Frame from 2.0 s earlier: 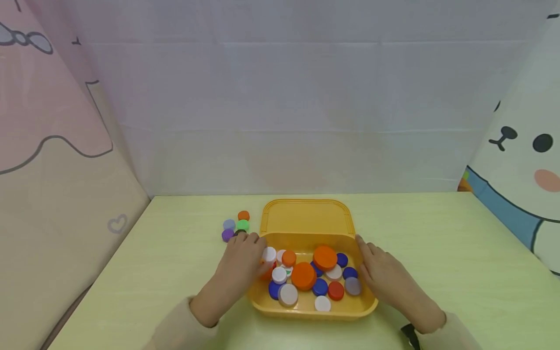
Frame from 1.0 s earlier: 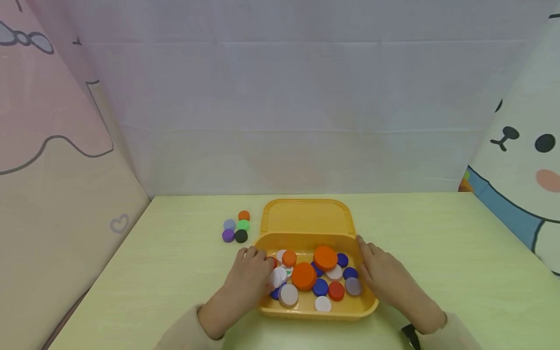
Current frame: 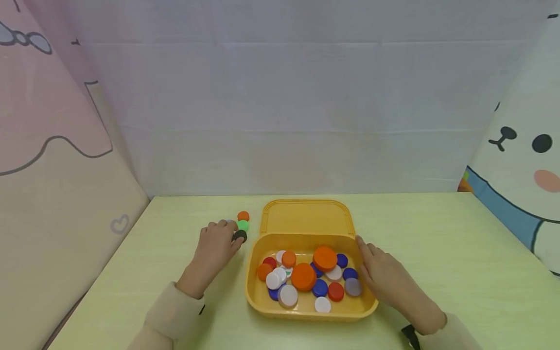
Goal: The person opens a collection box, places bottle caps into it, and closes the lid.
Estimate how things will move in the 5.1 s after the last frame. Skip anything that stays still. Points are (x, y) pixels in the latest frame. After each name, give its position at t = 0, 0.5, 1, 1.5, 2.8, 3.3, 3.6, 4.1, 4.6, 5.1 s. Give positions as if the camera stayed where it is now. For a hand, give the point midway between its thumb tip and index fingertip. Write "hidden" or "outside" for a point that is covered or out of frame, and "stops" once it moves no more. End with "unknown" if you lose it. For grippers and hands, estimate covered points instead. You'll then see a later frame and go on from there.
purple bottle cap: (227, 235) (227, 235) (228, 234) (228, 235) (253, 235) (280, 257) (286, 268) (287, 273) stops
left hand: (238, 237) (226, 236) (225, 239) (224, 239) (250, 243) (276, 262) (282, 270) (285, 276) (280, 275) (264, 249)

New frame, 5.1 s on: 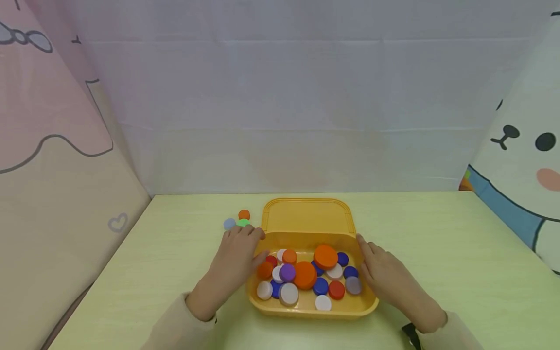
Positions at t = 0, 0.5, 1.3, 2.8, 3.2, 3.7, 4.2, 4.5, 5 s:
black bottle cap: (241, 235) (241, 235) (241, 234) (252, 227) (277, 246) (279, 257) (278, 258) (277, 259) (272, 255)
left hand: (265, 247) (241, 235) (237, 238) (249, 233) (273, 248) (276, 258) (273, 261) (273, 261) (270, 249)

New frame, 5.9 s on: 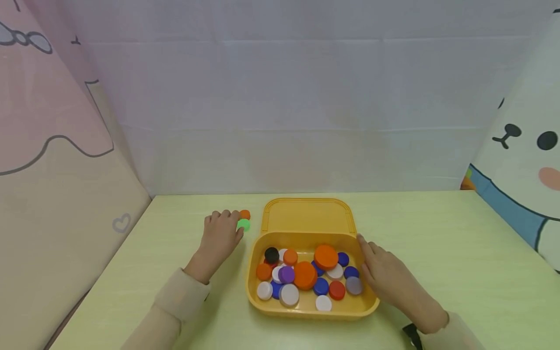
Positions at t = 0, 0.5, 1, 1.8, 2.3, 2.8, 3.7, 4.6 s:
pale lavender-blue bottle cap: (230, 224) (230, 224) (233, 224) (230, 224) (231, 220) (248, 222) (282, 272) (295, 293)
left hand: (238, 226) (229, 224) (225, 226) (224, 227) (226, 222) (246, 226) (278, 273) (287, 291)

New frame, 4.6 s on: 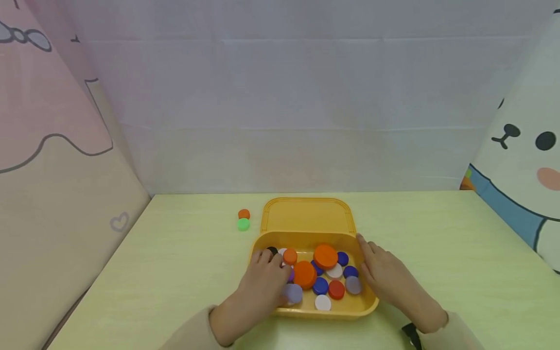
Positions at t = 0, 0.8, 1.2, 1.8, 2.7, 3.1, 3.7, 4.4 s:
pale lavender-blue bottle cap: (294, 293) (306, 301) stops
green bottle cap: (243, 224) (243, 224) (243, 224) (243, 224) (245, 223) (243, 223) (252, 215) (285, 232)
left hand: (286, 291) (273, 253) (255, 228) (240, 223) (240, 227) (240, 227) (249, 219) (281, 235)

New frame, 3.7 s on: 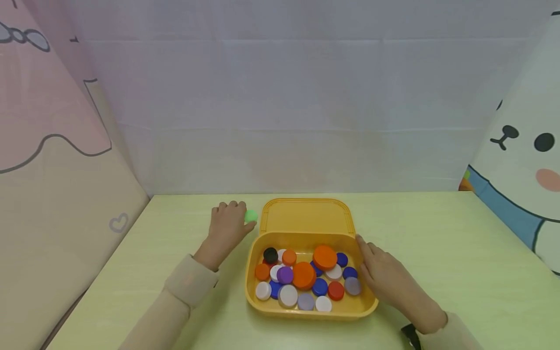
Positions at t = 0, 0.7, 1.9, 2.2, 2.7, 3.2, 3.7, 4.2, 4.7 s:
green bottle cap: (251, 216) (285, 233) (306, 255) stops
left hand: (248, 220) (281, 236) (294, 257) (291, 252) (274, 228) (250, 218) (239, 217) stops

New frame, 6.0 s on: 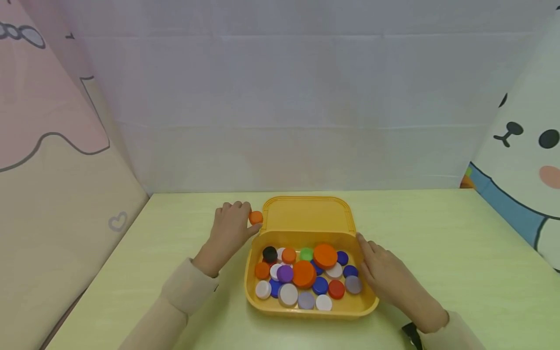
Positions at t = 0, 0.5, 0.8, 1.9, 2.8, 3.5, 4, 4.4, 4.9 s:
small orange bottle cap: (255, 218) (275, 241) (276, 253) (275, 258) stops
left hand: (254, 223) (272, 247) (273, 257) (273, 256) (258, 217) (256, 222) (258, 224) (257, 222) (257, 219)

